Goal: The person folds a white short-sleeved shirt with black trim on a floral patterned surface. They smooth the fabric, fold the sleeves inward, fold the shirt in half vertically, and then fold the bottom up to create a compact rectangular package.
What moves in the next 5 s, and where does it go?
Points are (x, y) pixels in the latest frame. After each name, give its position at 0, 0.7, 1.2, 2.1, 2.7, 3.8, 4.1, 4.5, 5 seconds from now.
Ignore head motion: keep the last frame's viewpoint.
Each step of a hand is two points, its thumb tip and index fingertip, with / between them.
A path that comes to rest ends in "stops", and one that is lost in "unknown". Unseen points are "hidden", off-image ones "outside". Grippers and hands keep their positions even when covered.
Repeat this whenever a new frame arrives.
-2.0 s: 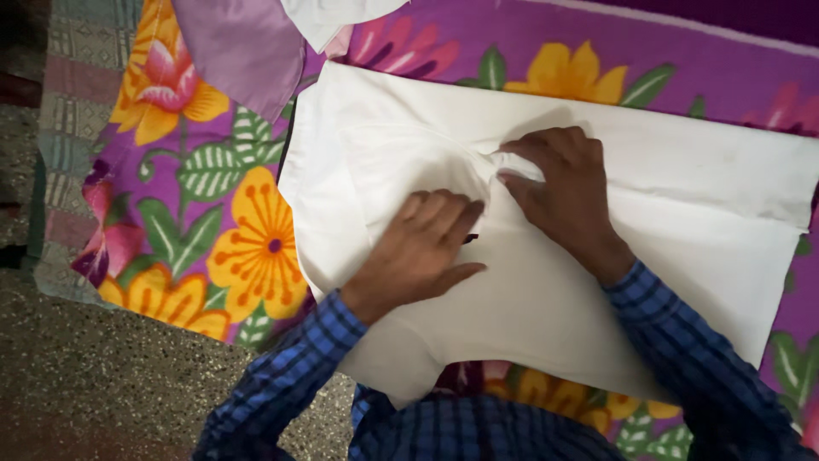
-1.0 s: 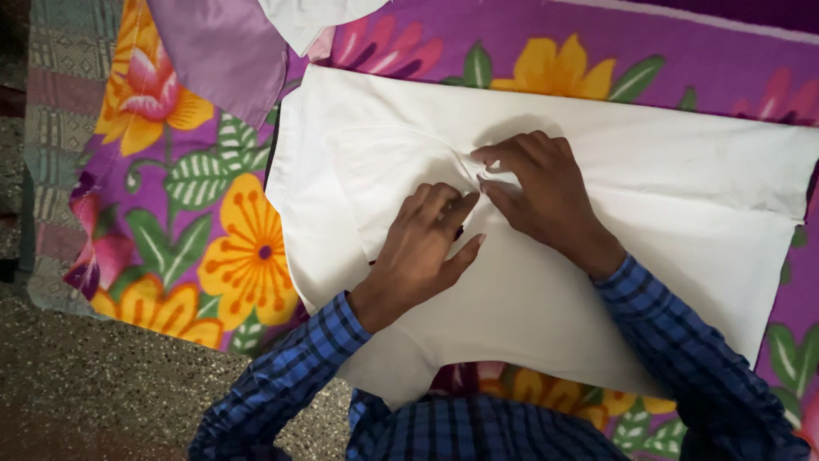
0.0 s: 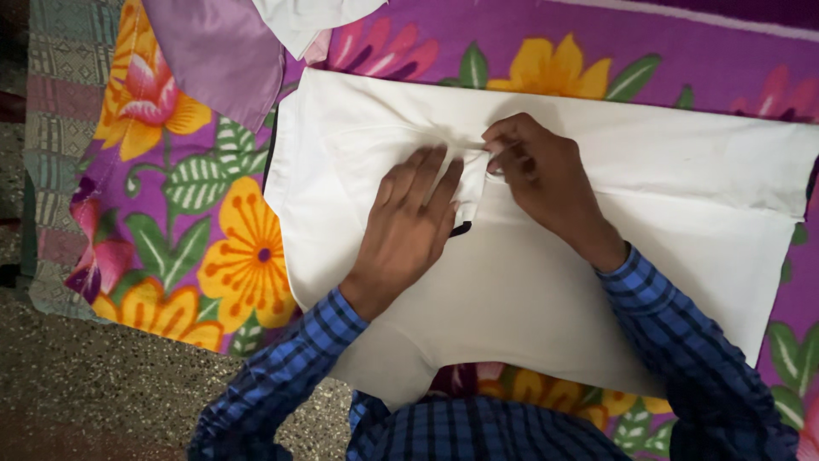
white shirt with black trim: (518, 243) (522, 246) (528, 246) (554, 245) (564, 247) (541, 228) (548, 241) (538, 247) (531, 240)
left hand: (456, 208)/(454, 161) (405, 177)/(396, 117) (507, 226)/(516, 151) (500, 189)/(503, 171) (520, 183)/(525, 156) (580, 162)/(599, 96) (443, 96)/(459, 61) (346, 91)/(336, 71) (321, 53)/(316, 45)
right hand: (498, 155)/(491, 137) (484, 167)/(496, 153) (535, 189)/(534, 172) (806, 219)/outside (817, 223)/(818, 209) (747, 137)/(786, 91) (768, 147)/(807, 100) (790, 136)/(794, 134) (799, 144)/(809, 147)

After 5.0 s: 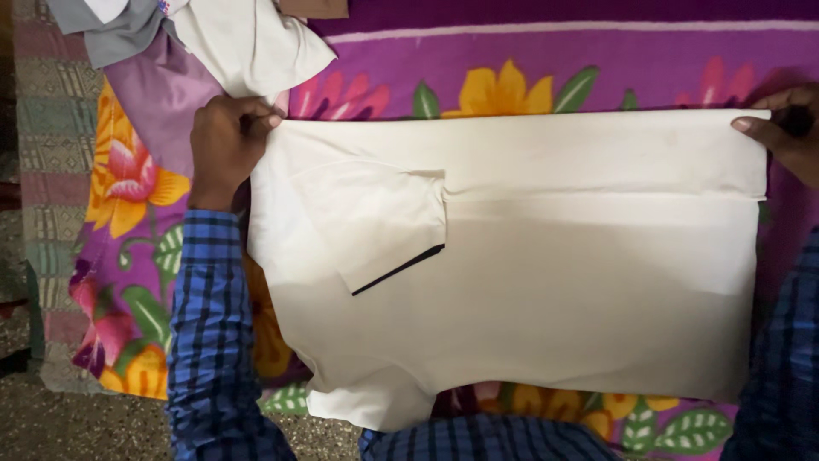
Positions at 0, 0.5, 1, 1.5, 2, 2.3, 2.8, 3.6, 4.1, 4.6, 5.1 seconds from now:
white shirt with black trim: (502, 254) (511, 246) (518, 245) (525, 246) (528, 250) (517, 250) (509, 245) (501, 245) (499, 250) (504, 279) (502, 247)
left hand: (277, 118)/(271, 113) (394, 137)/(391, 115) (451, 197)/(442, 145) (457, 199)/(452, 137) (471, 179)/(489, 123) (426, 187)/(423, 125) (459, 223)/(461, 152) (454, 239)/(434, 141) (454, 251)/(435, 144) (456, 259)/(436, 147) (434, 401)/(438, 322)
right hand: (735, 123)/(747, 124) (620, 140)/(626, 98) (630, 199)/(643, 166) (708, 196)/(727, 177) (519, 172)/(529, 112) (660, 149)/(678, 96) (707, 148)/(728, 104) (454, 170)/(453, 153) (451, 181)/(459, 140) (444, 249)/(458, 161) (607, 405)/(599, 355)

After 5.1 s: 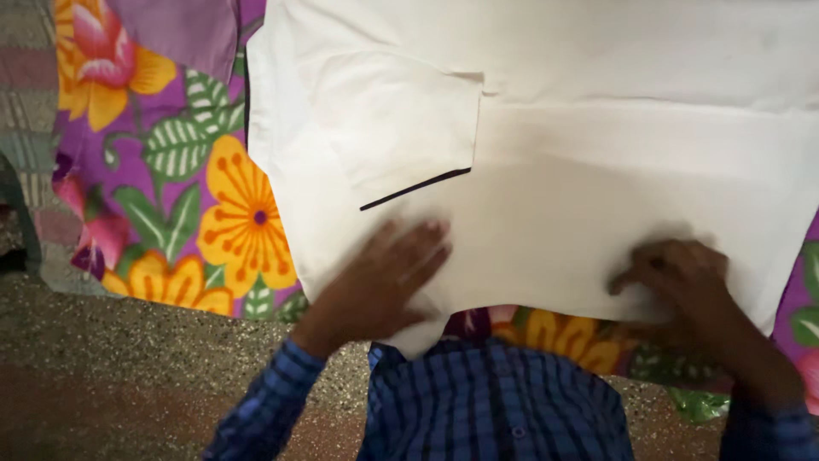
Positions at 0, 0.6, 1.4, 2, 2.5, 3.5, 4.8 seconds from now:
white shirt with black trim: (531, 160) (548, 161) (548, 148) (543, 119) (547, 110) (571, 117) (560, 119)
left hand: (438, 320)/(449, 241) (369, 336)/(391, 314) (334, 310)/(347, 295) (338, 53)/(354, 66) (327, 35)/(338, 48) (341, 78)/(327, 62) (320, 208)/(311, 207)
right hand: (614, 330)/(617, 282) (712, 325)/(708, 302) (769, 289)/(757, 275) (780, 157)/(774, 150) (782, 142)/(780, 136) (818, 151)/outside outside

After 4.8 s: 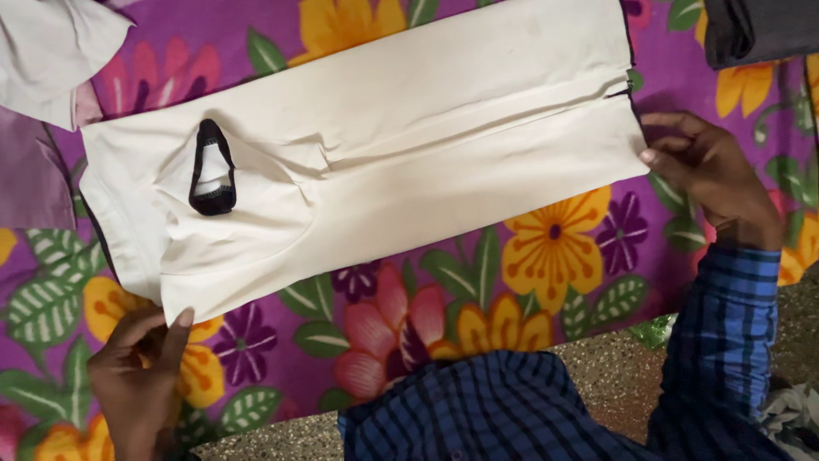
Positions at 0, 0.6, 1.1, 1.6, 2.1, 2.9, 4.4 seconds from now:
white shirt with black trim: (377, 151) (372, 155) (375, 157) (367, 153) (380, 144) (268, 255) (262, 242)
left hand: (186, 320)/(177, 323) (187, 327)/(178, 327) (189, 321)/(175, 323) (177, 333)/(166, 335) (101, 393)/(105, 390) (92, 421)/(107, 416) (144, 378)/(129, 376)
right hand: (644, 159)/(642, 126) (634, 166)/(638, 126) (633, 171)/(642, 136) (620, 165)/(637, 136) (501, 133)/(496, 111) (163, 259)/(130, 246) (177, 204)/(170, 192)

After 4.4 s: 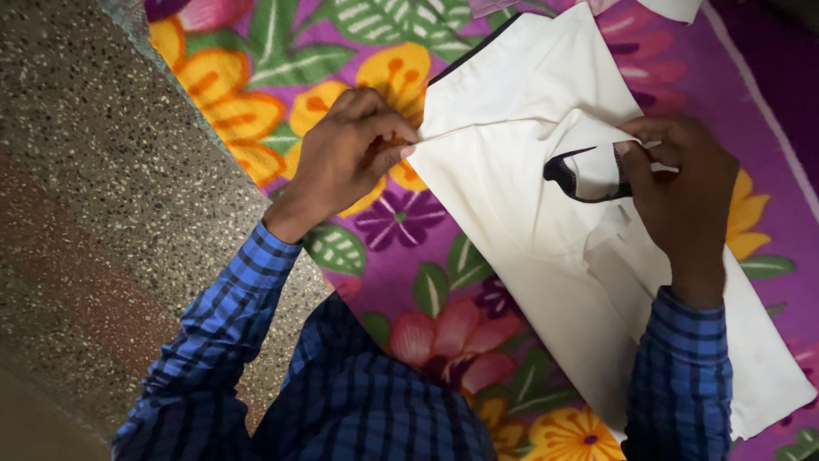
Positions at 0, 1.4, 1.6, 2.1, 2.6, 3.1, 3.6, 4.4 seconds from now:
white shirt with black trim: (608, 243) (618, 234) (629, 243) (660, 268) (677, 294) (668, 282) (681, 281) (664, 280)
left hand: (412, 153)/(412, 139) (405, 132)/(407, 117) (462, 165)/(473, 150) (626, 274)/(673, 273) (640, 300)/(652, 285) (649, 285)/(655, 271) (616, 290)/(646, 287) (605, 291)/(667, 279)
right hand: (621, 145)/(633, 136) (661, 161)/(680, 144) (720, 222)/(727, 207) outside/(800, 450) outside/(775, 460) outside/(733, 457) outside (690, 412)/(747, 407)

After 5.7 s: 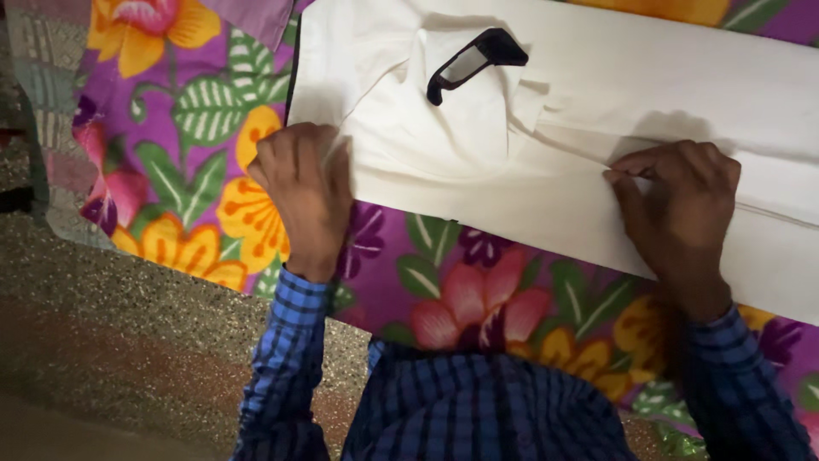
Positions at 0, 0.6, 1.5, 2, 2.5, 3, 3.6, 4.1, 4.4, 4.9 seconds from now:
white shirt with black trim: (576, 147) (582, 165) (565, 168) (556, 162) (560, 165) (566, 164) (572, 171) (559, 170) stops
left hand: (350, 148)/(332, 133) (488, 238)/(514, 186) (411, 169)/(394, 113) (327, 163)/(316, 148) (460, 192)/(419, 117) (461, 186)/(412, 109) unknown
right hand: (617, 179)/(625, 178) (510, 86)/(503, 47) (461, 127)/(467, 92) (457, 97)/(471, 76) (499, 93)/(512, 47) (534, 128)/(540, 62) (524, 144)/(513, 56) (516, 139)/(518, 41) (519, 124)/(529, 50) (546, 158)/(529, 151)

